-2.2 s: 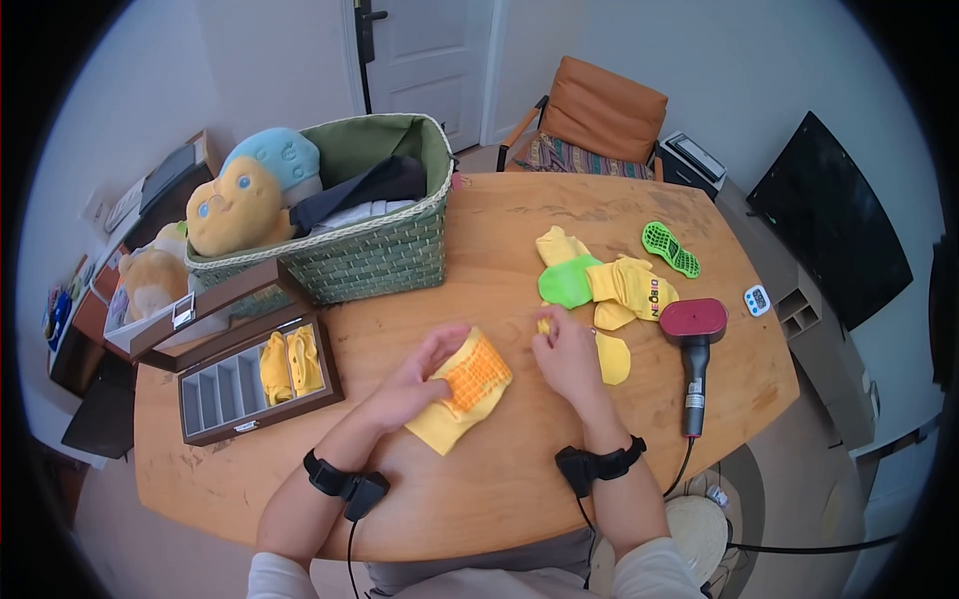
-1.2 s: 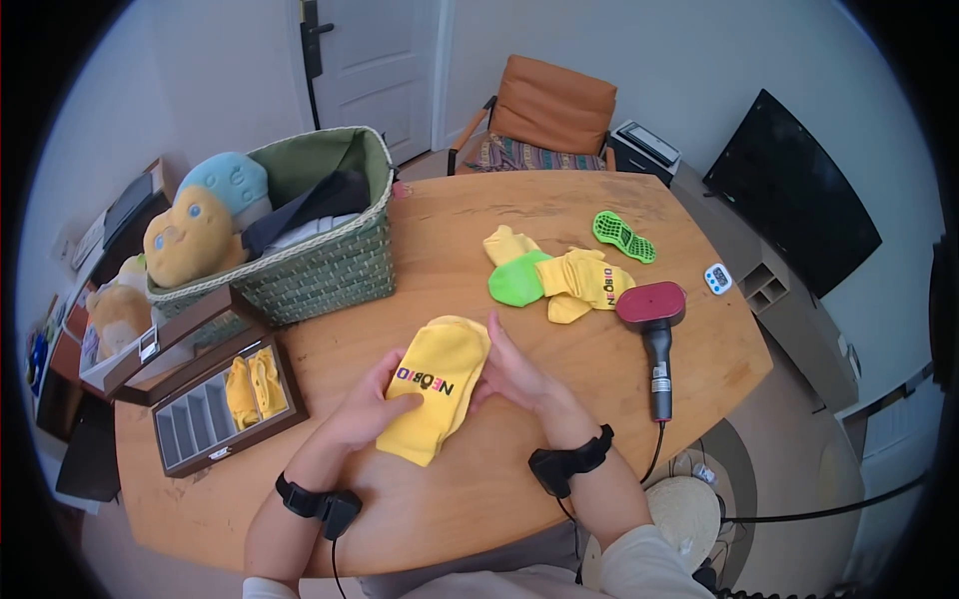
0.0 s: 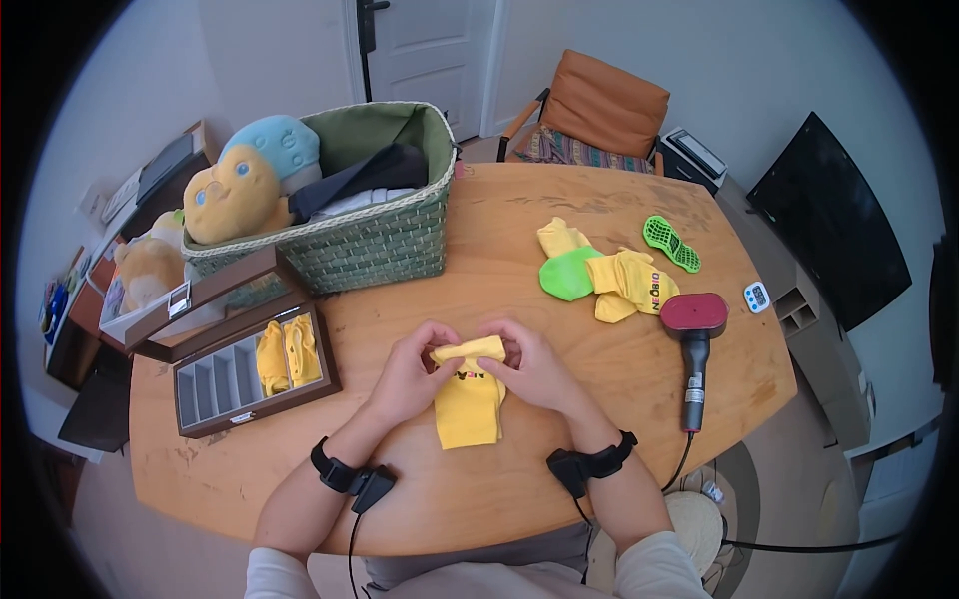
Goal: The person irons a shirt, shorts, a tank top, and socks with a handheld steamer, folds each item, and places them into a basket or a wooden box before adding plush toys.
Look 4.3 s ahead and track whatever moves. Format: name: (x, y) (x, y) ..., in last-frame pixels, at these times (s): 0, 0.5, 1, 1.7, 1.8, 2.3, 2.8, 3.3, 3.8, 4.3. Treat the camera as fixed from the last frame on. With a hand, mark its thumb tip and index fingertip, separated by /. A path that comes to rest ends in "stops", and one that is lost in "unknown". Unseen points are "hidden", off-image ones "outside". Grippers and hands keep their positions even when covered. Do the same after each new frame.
brown wooden box with glass lid: (243, 353) (243, 353) (243, 353) (243, 353) (243, 353) (252, 343) (336, 347) (472, 322) (444, 319) (444, 319)
pair of yellow socks with orange grips: (469, 386) (472, 394) (474, 396) (476, 405) (476, 402) (475, 401) (543, 355) (563, 323) (508, 329) (475, 338)
left hand: (457, 361)/(454, 344) (465, 376)/(457, 361) (469, 390)/(459, 369) (483, 421)/(474, 389) (481, 420)/(473, 389) (238, 302)/(225, 267) (332, 285)/(342, 233) (524, 261)/(528, 227) (523, 335)/(492, 315) (479, 335)/(459, 318)
right hand: (486, 362)/(480, 344) (487, 373)/(491, 361) (482, 383)/(482, 367) (492, 411)/(481, 392) (492, 410)/(480, 388) (493, 402)/(479, 371) (548, 388)/(519, 351) (566, 336)/(530, 314) (509, 336)/(500, 303) (486, 350)/(489, 303)

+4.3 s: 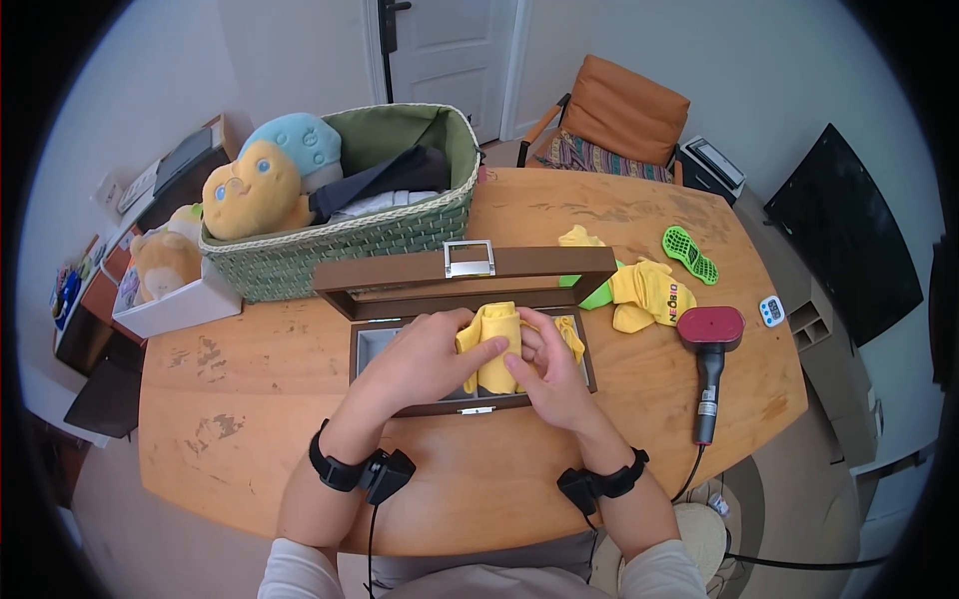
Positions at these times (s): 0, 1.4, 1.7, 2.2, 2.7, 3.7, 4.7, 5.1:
pair of yellow socks with orange grips: (494, 344) (502, 362) (508, 370) (505, 348) (499, 344) (487, 346) stops
green sock with black grips: (691, 255) (691, 255) (691, 255) (691, 255) (698, 258) hidden (442, 466) (462, 451)
green sock: (595, 294) (595, 294) (595, 294) (595, 294) (595, 294) (591, 297) (419, 493) (431, 489)
yellow sock with orange grips: (580, 238) (580, 238) (580, 238) (580, 238) (580, 238) (580, 238) (388, 442) (400, 437)
yellow NEOBIO sock: (653, 291) (653, 291) (653, 291) (653, 291) (653, 291) (663, 308) (553, 464) (534, 485)
yellow NEOBIO sock: (631, 319) (631, 319) (631, 319) (631, 319) (631, 319) (620, 342) (543, 395) (491, 426)
left hand: (499, 342)/(479, 324) (488, 359)/(476, 345) (492, 368)/(490, 353) (523, 394)/(503, 365) (518, 392)/(502, 365) (513, 391)/(501, 363) (451, 404)/(435, 372) (445, 419)/(435, 380)
right hand: (504, 357)/(509, 309) (509, 358)/(507, 340) (513, 355)/(512, 333) (570, 339)/(576, 338) (628, 221)/(645, 213) (596, 304)/(600, 267) (437, 486)/(432, 436) (535, 402)/(546, 375)

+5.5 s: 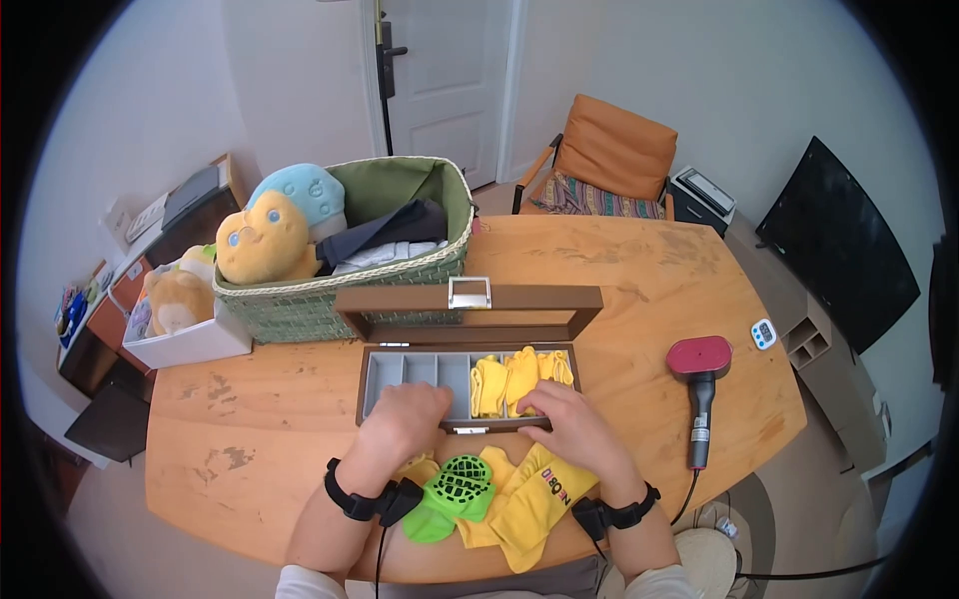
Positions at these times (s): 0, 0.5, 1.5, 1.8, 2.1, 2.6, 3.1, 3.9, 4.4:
green sock with black grips: (463, 482) (463, 481) (499, 407) (527, 398) (520, 431) (545, 385) (546, 410) (563, 462) (555, 415)
green sock: (430, 520) (430, 520) (430, 520) (430, 520) (454, 524) (440, 436) (513, 384) (479, 406) (490, 397)
left hand: (440, 438)/(430, 415) (471, 474)/(466, 447) (478, 431)/(485, 394) (442, 462)/(435, 443) (476, 509)/(469, 490) (433, 436)/(457, 404) (504, 428)/(525, 368) (479, 354)/(495, 371) (476, 352)/(520, 348)
right hand: (523, 436)/(524, 417) (528, 513)/(519, 492) (517, 433)/(509, 397) (563, 413)/(541, 387) (526, 437)/(527, 431) (570, 397)/(554, 371) (538, 431)/(526, 395) (630, 427)/(616, 417) (595, 431)/(553, 385)

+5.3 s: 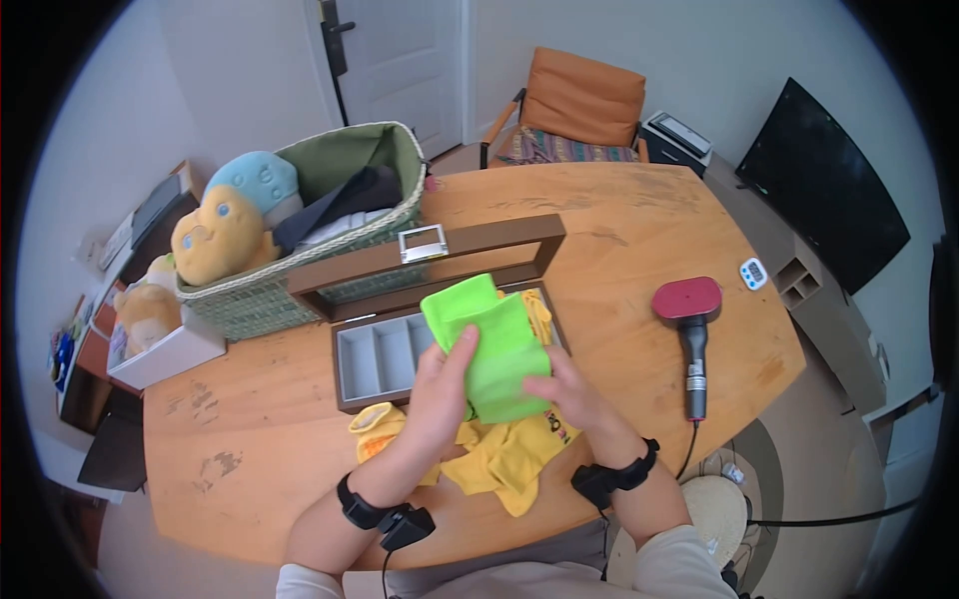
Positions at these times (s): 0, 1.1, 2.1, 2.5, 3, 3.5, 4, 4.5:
green sock with black grips: (509, 367) (519, 377) (524, 392) (517, 389) (513, 371) (511, 373) (508, 364) (411, 328)
green sock: (458, 311) (477, 327) (510, 341) (506, 335) (506, 357) (504, 361) (502, 363) (411, 328)
left hand: (471, 331)/(489, 328) (449, 318)/(490, 293) (516, 372)/(519, 349) (507, 364)/(506, 352) (472, 370)/(515, 372) (503, 362)/(502, 325) (492, 373)/(491, 312) (419, 343)/(408, 309)
right hand: (514, 387)/(495, 363) (520, 358)/(519, 343) (521, 368)/(546, 319) (524, 363)/(524, 335) (526, 365)/(523, 339) (541, 360)/(528, 297) (519, 372)/(520, 340) (524, 367)/(524, 324)

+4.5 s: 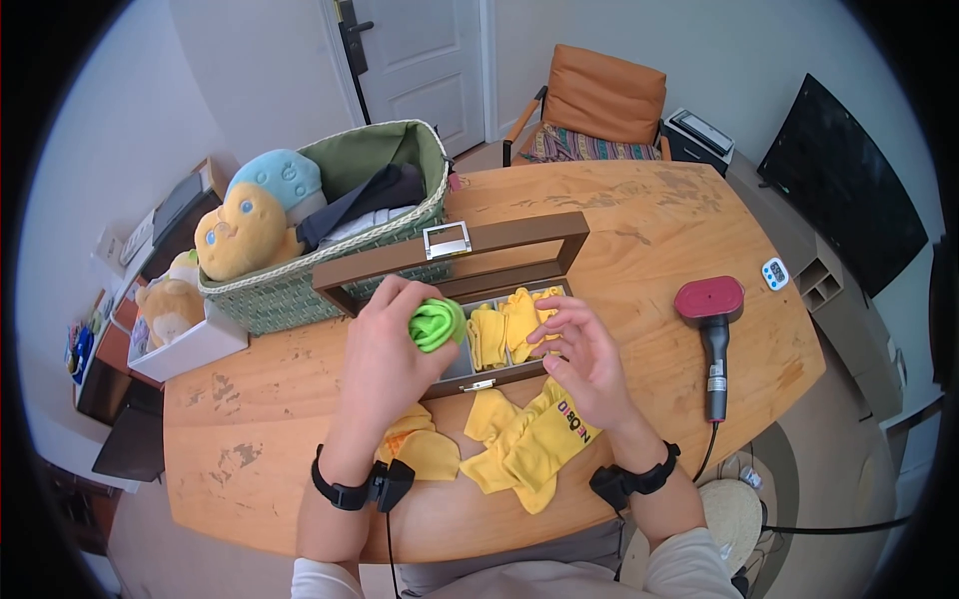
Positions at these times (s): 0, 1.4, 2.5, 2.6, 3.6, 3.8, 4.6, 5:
green sock with black grips: (435, 323) (450, 341) (442, 328) stops
green sock: (435, 323) (450, 341) (442, 328) stops
yellow NEOBIO sock: (536, 443) (536, 443) (520, 399) (520, 392) (608, 380) (540, 393) (507, 372) (483, 366)
yellow ankle sock: hidden hidden (485, 393) (481, 389) (512, 368) (503, 352) (540, 355) (541, 374)
left hand: (442, 338)/(432, 304) (434, 328)/(431, 315) (488, 374)/(484, 357) (495, 381)/(490, 358) (496, 324)/(516, 335) (506, 335)/(522, 351) (508, 335)/(501, 314) (473, 316)/(476, 308)
right hand: (546, 364)/(547, 321) (511, 390)/(516, 379) (525, 382)/(521, 371) (534, 374)/(529, 360) (617, 361)/(616, 327) (552, 369)/(563, 363) (531, 364)/(521, 333) (558, 327)/(553, 315)

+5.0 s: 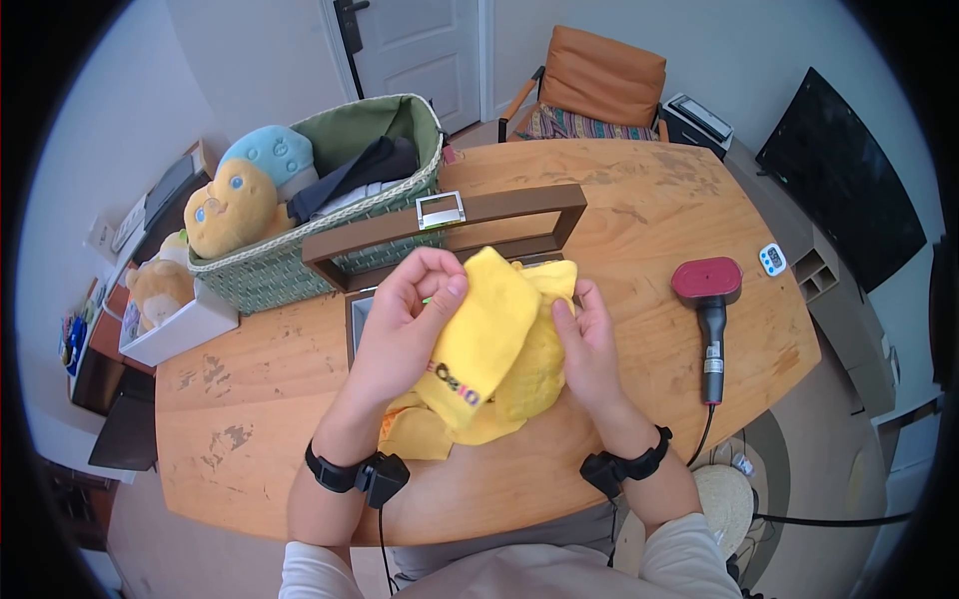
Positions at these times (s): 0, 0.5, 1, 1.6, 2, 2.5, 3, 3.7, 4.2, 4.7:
yellow NEOBIO sock: (477, 337) (428, 322) (413, 315) (418, 274) (432, 279) (441, 314) (445, 283) (425, 261) (409, 314) (410, 313)
yellow ankle sock: (538, 344) (549, 373) stops
yellow NEOBIO sock: (489, 425) (488, 415) (476, 399) (388, 329) (417, 330) (376, 336) (367, 301) (362, 271) (384, 319) (404, 314)
left hand: (467, 286)/(469, 278) (408, 253)/(424, 240) (401, 281)/(418, 230) (414, 266)/(396, 253) (397, 244)/(369, 212) (391, 253)/(419, 236) (424, 291)/(418, 235) (428, 279)/(397, 242) (420, 324)/(400, 306) (411, 299)/(385, 305)
right hand: (554, 301)/(549, 288) (529, 362)/(540, 336) (500, 337)/(506, 332) (453, 237)/(442, 195) (447, 254)/(438, 198) (493, 265)/(455, 286) (472, 292)/(447, 236) (465, 277)/(440, 225) (431, 306)/(412, 281) (490, 278)/(489, 252)

